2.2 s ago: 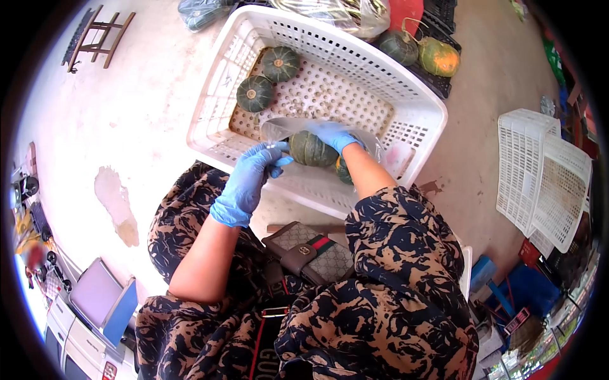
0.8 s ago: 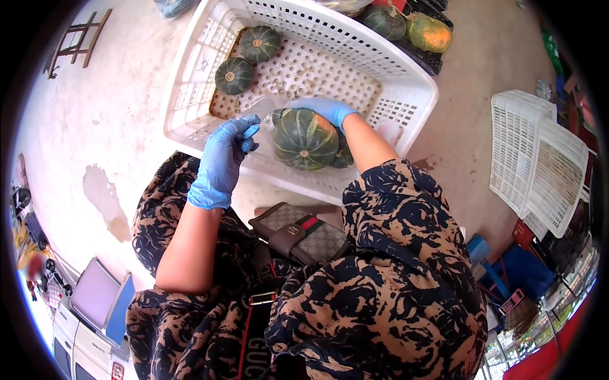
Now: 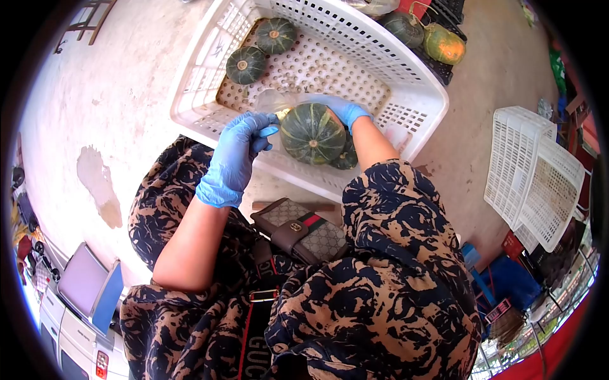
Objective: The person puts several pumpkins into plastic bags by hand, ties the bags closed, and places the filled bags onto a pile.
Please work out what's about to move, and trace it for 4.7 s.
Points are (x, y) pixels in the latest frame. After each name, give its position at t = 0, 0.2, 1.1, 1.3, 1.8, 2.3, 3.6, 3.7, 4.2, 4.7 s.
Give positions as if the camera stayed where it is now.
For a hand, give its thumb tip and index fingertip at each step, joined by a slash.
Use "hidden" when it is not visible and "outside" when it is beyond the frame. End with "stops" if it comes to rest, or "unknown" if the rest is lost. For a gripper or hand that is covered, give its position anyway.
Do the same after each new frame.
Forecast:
clear plastic bag: (309, 129) (311, 129) (270, 115) (254, 112) (264, 118) (308, 142) (315, 152) (296, 148) (300, 125) (309, 128)
green pumpkin with orange patch: (313, 133) (308, 130) (303, 135) (303, 135) (303, 135) (303, 135) (303, 137) (304, 135) (301, 116) (308, 117)
dark green pumpkin: (246, 66) (246, 66) (241, 65) (245, 67) (254, 91) (348, 80) hidden hidden hidden hidden
left hand: (261, 119)/(270, 117) (260, 118)/(270, 116) (264, 137)/(272, 134) (265, 145)/(274, 140) (270, 148)/(280, 144) (263, 137)/(278, 127) (275, 123)/(284, 117) (287, 133)/(296, 125) (301, 165)/(305, 156) (301, 168)/(306, 161)
right hand: (310, 98)/(302, 108) (313, 94)/(304, 102) (250, 76)/(242, 49) (252, 72)/(233, 52) (260, 104)/(246, 73) (377, 63)/(346, 54) (373, 135)/(357, 138) (367, 140)/(346, 141) (300, 164)/(298, 159) (300, 172)/(297, 167)

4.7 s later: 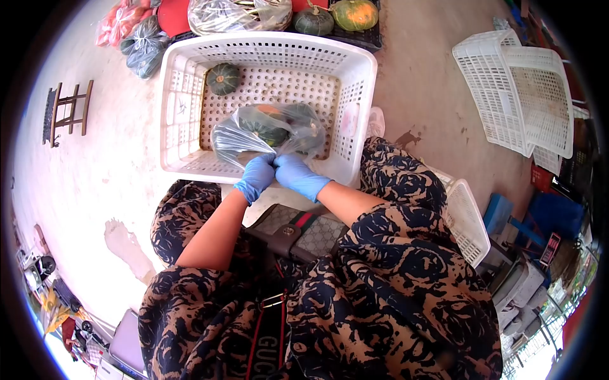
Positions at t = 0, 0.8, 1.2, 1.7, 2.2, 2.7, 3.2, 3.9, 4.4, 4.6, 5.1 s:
clear plastic bag: (268, 133) (256, 116) (258, 116) (257, 115) (244, 117) (241, 110) (262, 126) (242, 123) (243, 124) (254, 123) (256, 122)
green pumpkin with orange patch: (265, 125) (253, 116) (253, 116) (253, 116) (255, 114) (256, 115) (244, 128) (215, 131) stops
left hand: (274, 165)/(277, 159) (206, 133)/(213, 125) (201, 130)/(208, 126) (200, 130)/(207, 125) (204, 134)/(212, 130) (217, 131)/(224, 126) (222, 138)/(230, 133) (227, 142)/(233, 141) (229, 144)/(236, 141) (236, 150)/(243, 148) (246, 151)/(252, 151)
right hand: (275, 169)/(272, 167) (316, 92)/(310, 92) (311, 89)/(306, 89) (309, 98)/(313, 96) (271, 101)/(282, 96) (257, 93)/(264, 101) (256, 143)/(261, 110) (255, 142)/(262, 117) (258, 144)/(258, 121) (261, 143)/(263, 121) (262, 116)/(273, 114)

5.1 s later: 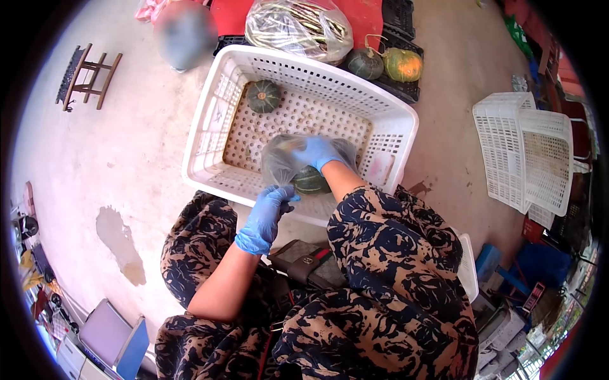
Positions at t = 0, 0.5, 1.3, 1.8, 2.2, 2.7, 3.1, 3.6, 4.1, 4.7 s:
clear plastic bag: (304, 161) (312, 169) (313, 175) (313, 176) (315, 162) (304, 165) (299, 162) (300, 166) (284, 150) (309, 167)
green pumpkin with orange patch: (310, 179) (323, 187) (294, 173) stops
dark green pumpkin: (264, 154) (264, 154) hidden hidden hidden hidden (274, 163) (317, 155) (292, 103) (301, 117)
left hand: (290, 191)/(294, 191) (262, 171)/(272, 167) (278, 183)/(279, 183) (272, 185)/(279, 185) (276, 190)/(279, 189) (276, 186)/(280, 185) (269, 179)/(274, 179) (266, 177)/(270, 177) (272, 179)/(278, 176) (273, 172)/(276, 171)
right hand: (295, 147)/(305, 146) (306, 167)/(309, 151) (342, 193)/(354, 194) (284, 185)/(282, 175) (264, 168)/(263, 153) (271, 177)/(263, 162) (268, 174)/(265, 152) (344, 140)/(317, 142) (304, 95)/(301, 100) (343, 186)/(346, 184)

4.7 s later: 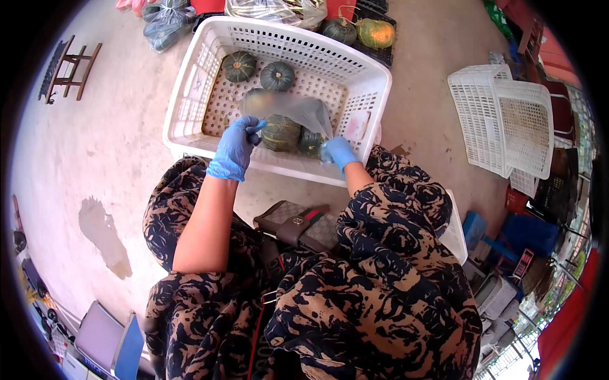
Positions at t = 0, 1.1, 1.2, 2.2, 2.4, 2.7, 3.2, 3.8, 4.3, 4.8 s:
clear plastic bag: (287, 122) (281, 123) (283, 120) (272, 109) (282, 121) (261, 118) (240, 105) (272, 129) (264, 136) (278, 143)
dark green pumpkin: (277, 77) (277, 77) (277, 77) (295, 79) (286, 74) (215, 107) (214, 113) (281, 94) (265, 134) hidden
left hand: (253, 119)/(255, 120) (231, 127)/(239, 118) (233, 120)/(242, 117) (231, 115)/(238, 111) (230, 108)/(239, 108) (230, 115)/(237, 115) (238, 137)/(240, 140) (231, 124)/(236, 122) (240, 127)/(247, 122) (250, 124)/(257, 128)
right hand: (322, 143)/(324, 143) (338, 116)/(334, 124) (340, 110)/(341, 116) (300, 72)/(294, 74) (326, 77)/(306, 78) (227, 122)/(222, 116) (216, 116)/(206, 99) (303, 86)/(284, 87) (272, 128)/(281, 112) (323, 125)/(322, 130)

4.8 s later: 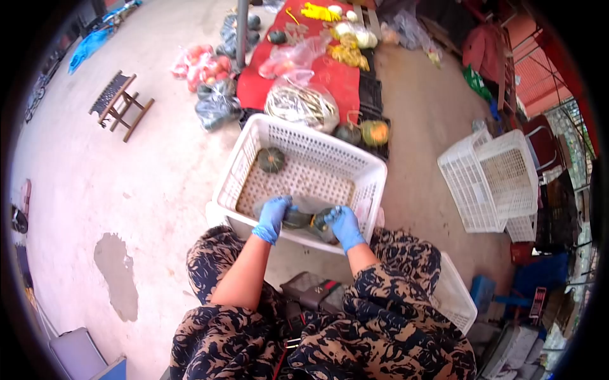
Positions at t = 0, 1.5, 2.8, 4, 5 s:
left hand: (289, 199)/(293, 202) (321, 224)/(320, 223) (315, 213)/(321, 211) (318, 207)/(315, 208) (322, 196)/(314, 200)
right hand: (338, 206)/(338, 209) (321, 225)/(317, 223) (328, 213)/(321, 216) (325, 213)/(326, 213) (382, 200)/(383, 190)

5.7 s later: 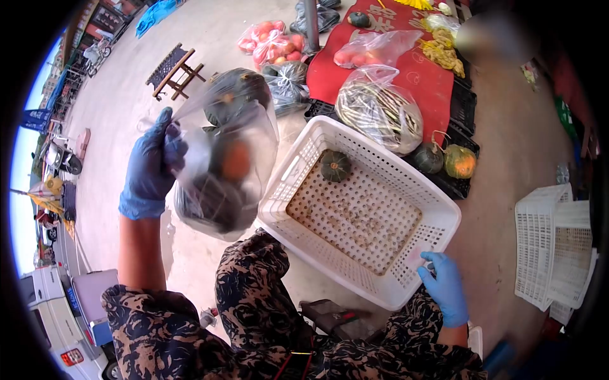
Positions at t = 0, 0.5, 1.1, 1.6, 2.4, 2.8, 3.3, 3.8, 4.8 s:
clear plastic bag: (224, 157) (240, 136) (265, 120) (261, 118) (261, 118) (261, 118) (261, 118) (261, 118) (254, 154)
green pumpkin with orange patch: (228, 158) (244, 132) hidden hidden hidden hidden hidden hidden hidden
white plastic basket: (358, 211) (349, 207) (346, 205) (347, 207) (361, 197) (360, 204) (361, 207) (358, 213) (353, 217)
left hand: (167, 110)/(171, 125) (213, 120)/(216, 124) (262, 85)/(265, 87) (222, 206)/(220, 204) (187, 298)/(188, 288) (195, 303)/(196, 294) (190, 238)/(193, 230) (268, 125)/(268, 112) (235, 181)/(236, 180)
right hand: (422, 271)/(427, 258) (400, 243)/(404, 229) (388, 233)/(393, 224) (390, 256)/(392, 244) (413, 277)/(426, 268) (399, 299)/(417, 292) (317, 280)/(329, 268) (314, 268)/(319, 255) (315, 268)/(316, 252)

